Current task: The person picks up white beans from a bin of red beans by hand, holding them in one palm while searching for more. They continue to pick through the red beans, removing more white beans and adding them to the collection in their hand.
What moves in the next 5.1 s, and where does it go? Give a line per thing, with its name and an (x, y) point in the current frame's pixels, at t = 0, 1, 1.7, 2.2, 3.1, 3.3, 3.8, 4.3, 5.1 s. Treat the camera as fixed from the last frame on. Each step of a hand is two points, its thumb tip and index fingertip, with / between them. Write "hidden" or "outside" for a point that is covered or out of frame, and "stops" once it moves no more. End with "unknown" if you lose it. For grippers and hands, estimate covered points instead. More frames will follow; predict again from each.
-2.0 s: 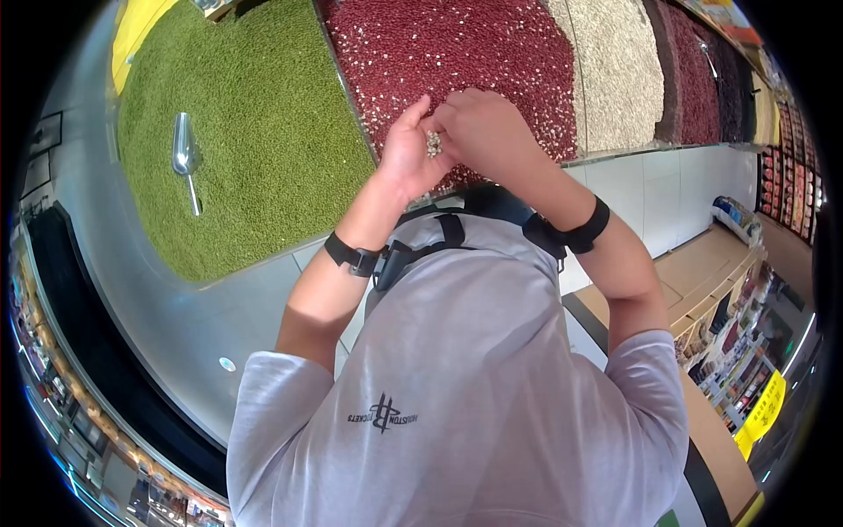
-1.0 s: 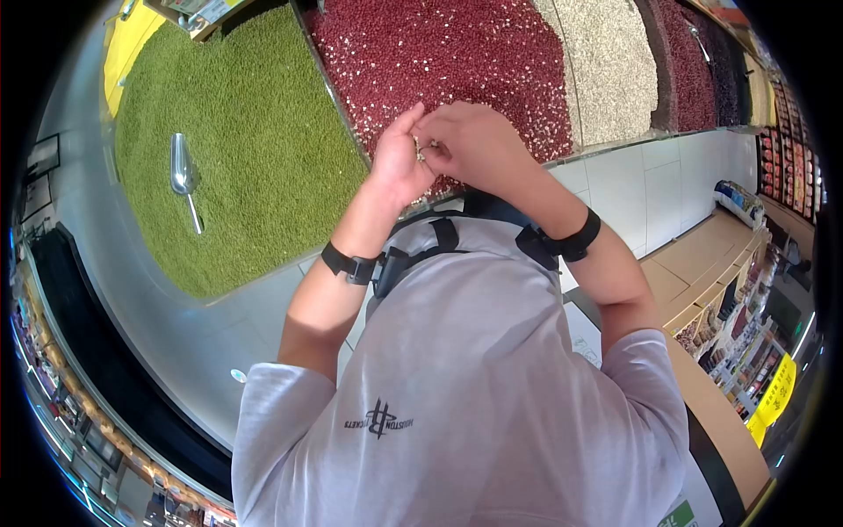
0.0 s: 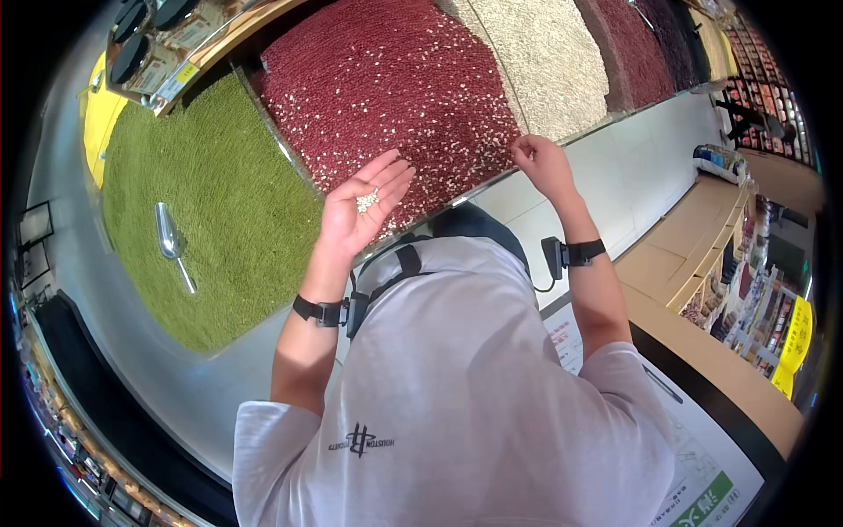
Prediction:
handful of white beans: (367, 200) (407, 185) (375, 197) (395, 186) (416, 179) (387, 182) (384, 184) (402, 186) (435, 175)
left hand: (372, 179)/(393, 152) (400, 149)/(418, 139) (370, 162)/(391, 151) (394, 149)/(414, 143) (412, 143)/(440, 146) (380, 146)/(407, 144) (377, 148)/(404, 146) (394, 150)/(421, 149) (431, 139)/(460, 145)
right hand: (517, 148)/(517, 146) (502, 142)/(502, 138) (506, 141)/(505, 139) (519, 124)/(507, 121) (505, 112)/(500, 107) (508, 129)/(505, 126) (500, 133)/(500, 129) (504, 128)/(501, 121) (489, 142)/(474, 136)

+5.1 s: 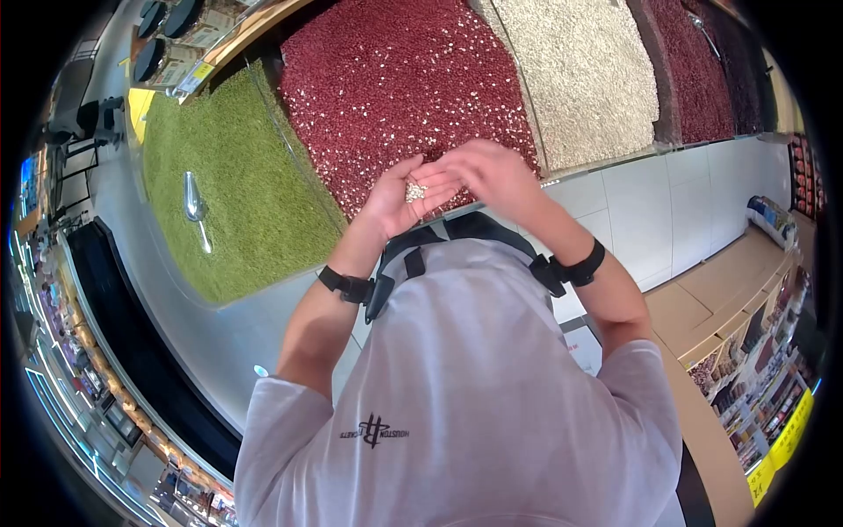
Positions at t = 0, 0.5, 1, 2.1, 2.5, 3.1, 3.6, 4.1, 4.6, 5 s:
handful of white beans: (416, 191) (381, 193) (358, 193) (381, 201) (404, 195) (369, 206) (367, 203) (376, 202) (394, 191) (384, 195)
left hand: (417, 154)/(448, 163) (381, 158)/(406, 163) (354, 159)/(380, 158) (375, 165)/(403, 166) (400, 157)/(430, 162) (364, 172)/(394, 173) (362, 169)/(392, 171) (371, 168)/(400, 169) (389, 156)/(417, 158) (378, 160)/(403, 165)
right hand: (458, 171)/(442, 164) (480, 101)/(477, 97) (476, 107)/(472, 99) (475, 107)/(476, 103) (421, 175)/(420, 164) (462, 104)/(466, 97) (463, 102)/(468, 98) (456, 108)/(457, 103) (410, 165)/(402, 158) (459, 111)/(460, 103)

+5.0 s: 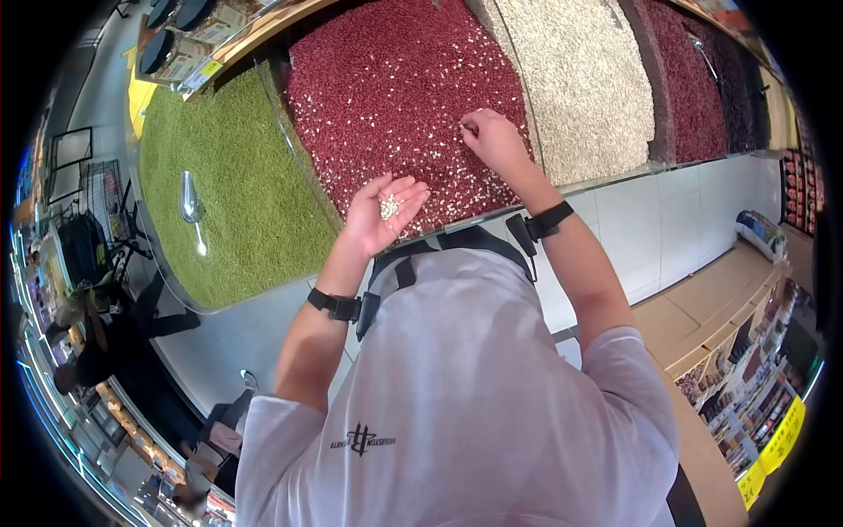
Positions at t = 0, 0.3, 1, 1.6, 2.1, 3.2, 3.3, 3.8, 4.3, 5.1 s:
handful of white beans: (390, 207) (383, 211) (402, 213) (384, 202) (356, 196) (338, 193) (344, 194) (324, 208) (318, 224) (318, 221)
left hand: (385, 172)/(410, 178) (377, 177)/(402, 182) (398, 178)/(423, 181) (381, 168)/(410, 168) (357, 165)/(383, 166) (338, 155)/(363, 151) (342, 159)/(372, 154) (319, 178)/(347, 182) (314, 192)/(336, 198) (318, 189)/(332, 199)
right hand: (466, 127)/(467, 120) (462, 125)/(464, 118) (470, 126)/(461, 124) (426, 132)/(412, 133) (366, 171)/(364, 167) (352, 187)/(334, 146) (351, 186)/(340, 151) (371, 209)/(373, 206) (369, 235)/(368, 231) (386, 168)/(382, 168)

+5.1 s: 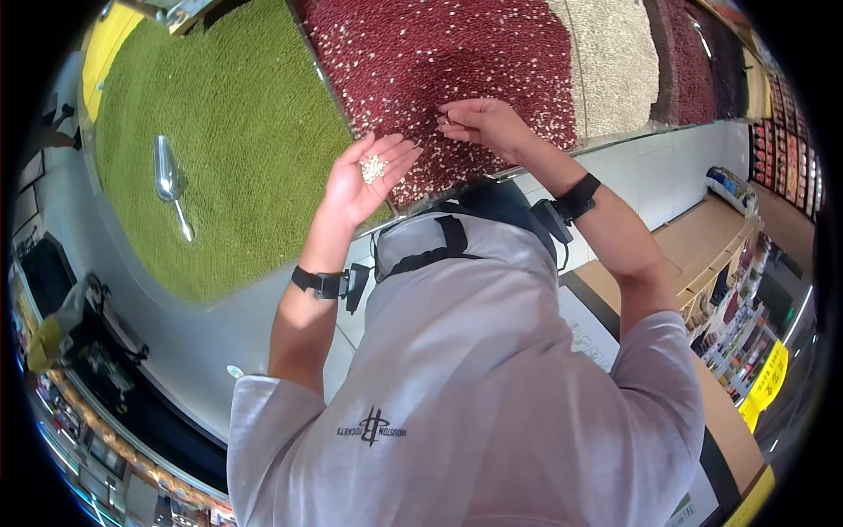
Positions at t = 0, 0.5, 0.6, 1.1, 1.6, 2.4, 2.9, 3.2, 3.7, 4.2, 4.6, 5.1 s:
handful of white beans: (373, 169) (387, 162) (391, 161) (398, 157) (405, 149) (435, 140) (442, 144) (447, 143) (447, 139) (445, 135) (442, 127) (440, 127)
left hand: (370, 130)/(394, 141) (388, 122)/(418, 131) (390, 123)/(421, 132) (400, 118)/(429, 126) (409, 111)/(440, 120) (438, 97)/(450, 113) (446, 104)/(467, 117) (451, 104)/(471, 114) (454, 100)/(480, 101) (445, 86)/(480, 98) (440, 82)/(466, 88) (432, 84)/(456, 88)
right hand: (453, 108)/(441, 109) (485, 92)/(470, 93) (490, 92)/(473, 92) (503, 86)/(484, 83) (497, 91)/(483, 87) (473, 120)/(446, 122) (474, 144)/(459, 137) (472, 139)/(459, 127) (480, 119)/(461, 106) (477, 132)/(452, 108) (479, 117)/(460, 91) (483, 110)/(462, 75)

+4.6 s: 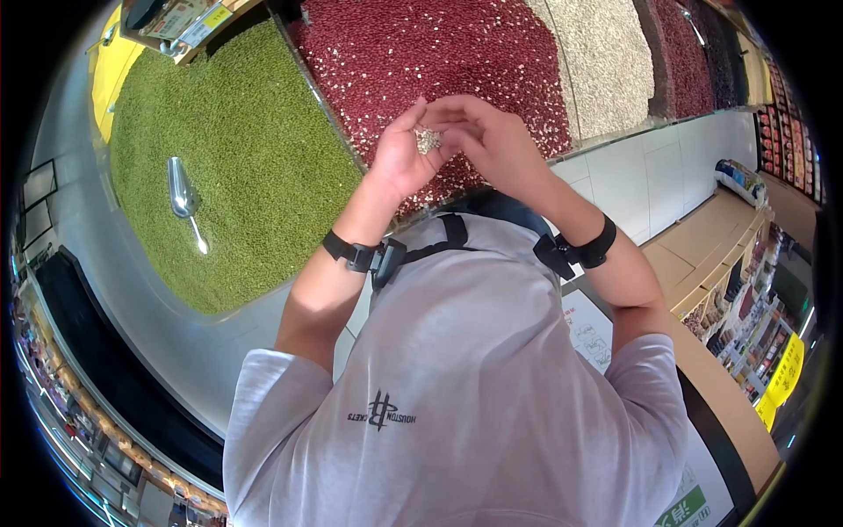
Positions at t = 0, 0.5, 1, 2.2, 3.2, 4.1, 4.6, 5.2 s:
handful of white beans: (428, 140) (426, 140) (426, 148) (425, 150) (416, 157) (362, 169) (354, 184) (364, 184)
left hand: (423, 98)/(447, 101) (416, 100)/(439, 102) (425, 99)/(448, 107) (407, 96)/(451, 105) (415, 113)/(453, 124) (352, 134)/(386, 128) (338, 150)/(374, 143) (348, 147)/(388, 144)
right hand: (457, 128)/(437, 105) (461, 121)/(436, 91) (443, 142)/(437, 131) (433, 131)/(438, 124) (492, 98)/(493, 85) (413, 193)/(408, 188) (401, 193)/(399, 188) (455, 143)/(447, 140)

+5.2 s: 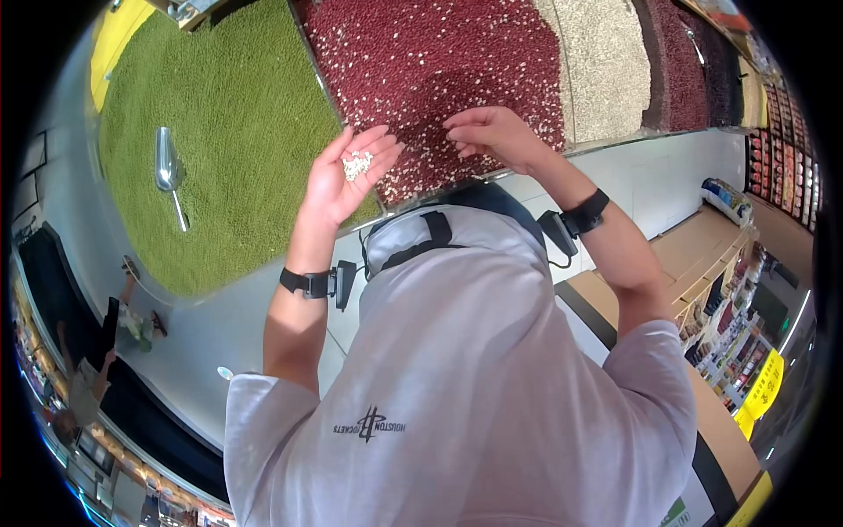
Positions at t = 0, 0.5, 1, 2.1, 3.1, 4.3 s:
handful of white beans: (357, 165) (407, 162) (478, 158) (470, 163) (473, 149) (473, 135)
left hand: (344, 125)/(385, 126) (391, 120)/(431, 120) (468, 117)/(500, 116) (459, 119)/(495, 115) (461, 117)/(484, 113) (461, 99)/(491, 94)
right hand: (455, 130)/(446, 128) (510, 106)/(492, 108) (535, 115)/(514, 120) (533, 143)/(493, 136) (510, 148)/(463, 133) (530, 89)/(487, 95)

